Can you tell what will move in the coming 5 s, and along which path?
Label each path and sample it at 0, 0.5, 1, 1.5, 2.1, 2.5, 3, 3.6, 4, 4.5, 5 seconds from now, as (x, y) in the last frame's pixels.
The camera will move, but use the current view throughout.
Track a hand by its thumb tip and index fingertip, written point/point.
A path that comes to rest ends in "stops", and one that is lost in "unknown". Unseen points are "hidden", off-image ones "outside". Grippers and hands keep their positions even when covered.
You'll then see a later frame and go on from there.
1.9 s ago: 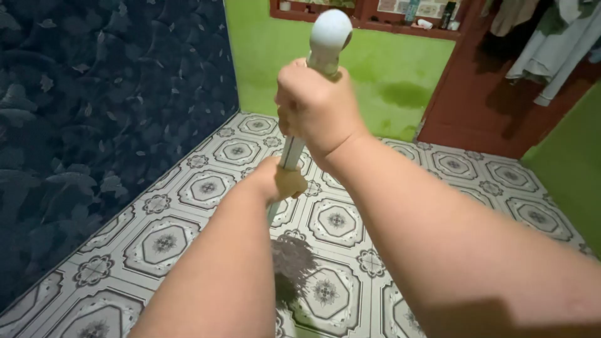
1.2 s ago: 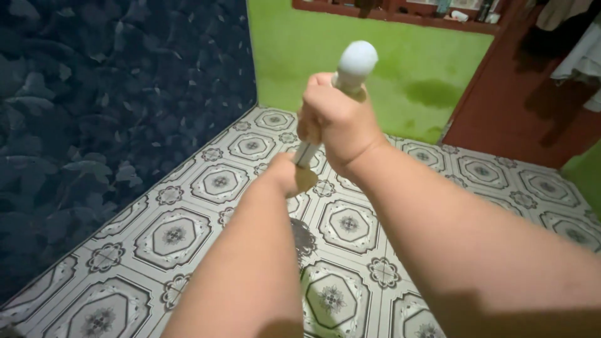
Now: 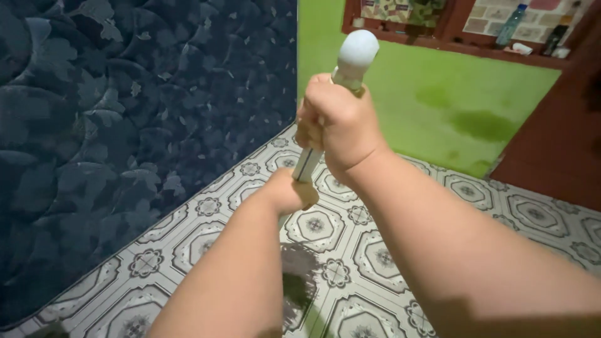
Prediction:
gray string mop with white-tipped handle: (304, 171) (275, 135) (267, 136) (244, 149) (211, 142) (199, 128) (192, 129) (152, 142) (126, 156) (92, 168) (151, 190)
left hand: (313, 197)/(311, 198) (289, 161)/(288, 160) (279, 160)/(277, 158) (258, 176)/(256, 173) (232, 169)/(232, 170) (224, 156)/(223, 154) (219, 152)/(217, 148) (189, 167)/(185, 166) (165, 185)/(166, 185) (144, 189)/(141, 189) (187, 213)/(187, 205)
right hand: (308, 92)/(315, 111) (270, 58)/(276, 77) (265, 82)/(268, 92) (234, 77)/(239, 89) (185, 56)/(194, 76) (170, 51)/(182, 69) (162, 68)/(171, 82) (100, 65)/(114, 85) (64, 66)/(79, 91) outside/(24, 107) (81, 116)/(105, 133)

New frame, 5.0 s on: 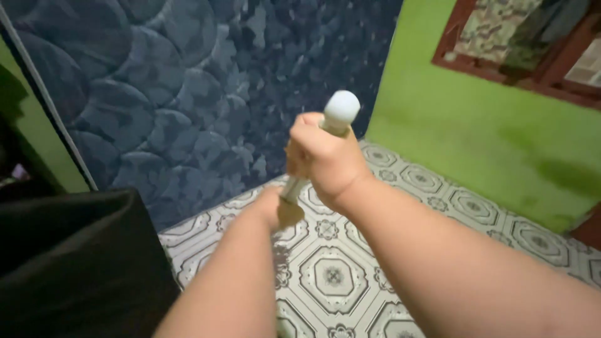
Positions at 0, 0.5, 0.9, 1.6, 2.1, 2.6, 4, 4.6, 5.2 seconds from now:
gray string mop with white-tipped handle: (291, 192) (359, 225) (368, 247) (490, 307) outside outside outside outside outside
left hand: (296, 214)/(296, 206) (362, 250)/(354, 253) (367, 257)/(364, 259) (458, 320)/(450, 307) outside outside outside outside outside
right hand: (292, 128)/(306, 146) (387, 142)/(388, 165) (398, 189)/(406, 218) outside outside outside outside outside outside

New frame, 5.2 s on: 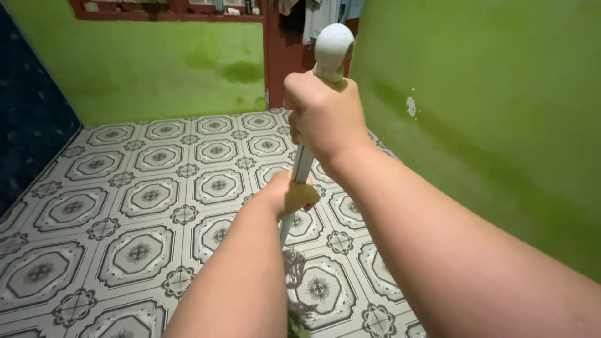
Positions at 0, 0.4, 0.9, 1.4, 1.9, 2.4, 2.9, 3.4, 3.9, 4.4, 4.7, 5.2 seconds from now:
gray string mop with white-tipped handle: (300, 172) (302, 180) (307, 174) (336, 162) (338, 170) (338, 177) (345, 180) (361, 177) (370, 174) (370, 165) (368, 161) (361, 173)
left hand: (312, 203)/(306, 205) (312, 201)/(307, 199) (317, 201)/(312, 201) (343, 191)/(340, 194) (341, 196)/(338, 197) (345, 198)/(341, 197) (352, 202)/(347, 196) (364, 202)/(362, 201) (372, 205)/(368, 203) (374, 196)/(370, 194) (371, 195)/(367, 193) (365, 197)/(363, 195)
right hand: (291, 85)/(299, 105) (295, 118)/(307, 136) (308, 103)/(318, 120) (344, 72)/(346, 90) (351, 100)/(351, 116) (351, 116)/(355, 137) (359, 125)/(366, 144) (372, 107)/(381, 125) (383, 95)/(385, 110) (383, 82)/(381, 98) (378, 79)/(380, 94) (372, 108)/(376, 124)

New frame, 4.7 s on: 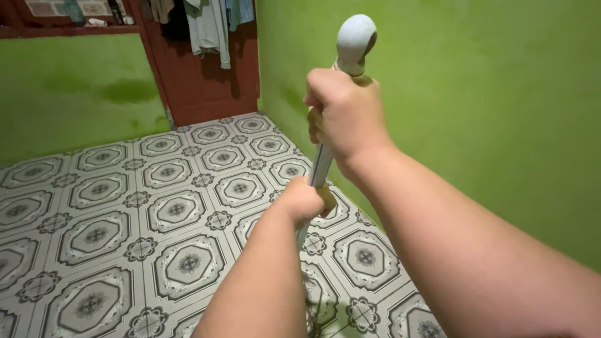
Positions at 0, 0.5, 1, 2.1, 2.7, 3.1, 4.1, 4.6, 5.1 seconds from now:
gray string mop with white-tipped handle: (318, 176) (313, 189) (334, 184) (344, 184) (339, 179) (353, 173) (351, 167) (352, 176) (359, 175)
left hand: (329, 208)/(324, 207) (323, 211)/(320, 209) (340, 214)/(338, 213) (351, 209)/(347, 204) (349, 204)/(342, 201) (363, 203)/(357, 201) (359, 191)/(357, 192) (360, 197)/(353, 197) (369, 196)/(361, 195)
right hand: (315, 83)/(320, 100) (312, 117)/(319, 136) (340, 105)/(348, 122) (355, 115)/(357, 134) (348, 115)/(353, 134) (360, 95)/(369, 108) (358, 90)/(365, 107) (362, 122)/(369, 139) (368, 113)/(371, 135)

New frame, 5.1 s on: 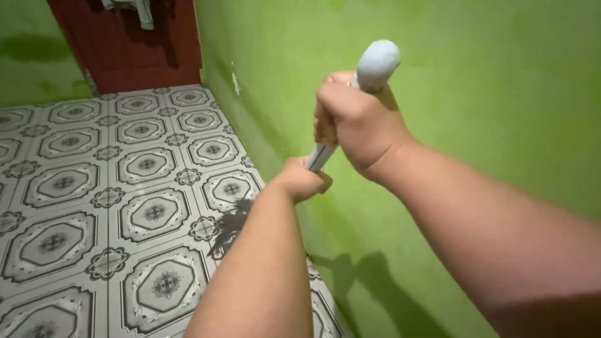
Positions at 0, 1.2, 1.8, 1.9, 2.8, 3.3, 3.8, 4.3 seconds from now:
gray string mop with white-tipped handle: (316, 161) (331, 151) (333, 153) (331, 156) (333, 161) (328, 160) (332, 157) (330, 156)
left hand: (327, 184)/(319, 183) (333, 183)/(328, 181) (336, 182)/(333, 180) (336, 183)/(333, 182) (340, 193)/(336, 192) (334, 186)/(329, 183) (336, 186)/(332, 183) (334, 180)/(330, 179)
right hand: (324, 94)/(327, 117) (346, 67)/(349, 87) (353, 69)/(356, 88) (351, 75)/(351, 96) (349, 88)/(353, 106) (346, 90)/(345, 111) (356, 85)/(357, 104) (342, 83)/(347, 105)

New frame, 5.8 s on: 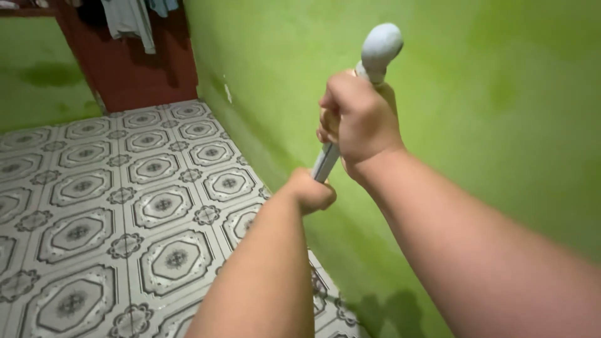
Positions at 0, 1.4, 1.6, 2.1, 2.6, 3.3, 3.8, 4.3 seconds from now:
gray string mop with white-tipped handle: (323, 170) (320, 187) (309, 188) (318, 190) (323, 192) (307, 184) (303, 193) (300, 189)
left hand: (328, 194)/(324, 195) (322, 213)/(317, 210) (314, 211)/(311, 211) (322, 211)/(318, 209) (326, 212)/(323, 210) (313, 210)/(308, 204) (310, 221)/(305, 220) (308, 216)/(304, 217)
right hand: (333, 85)/(335, 106) (337, 117)/(345, 136) (321, 108)/(324, 132) (335, 120)/(343, 137) (342, 132)/(352, 150) (315, 112)/(326, 131) (313, 108)/(319, 130) (311, 102)/(317, 123)

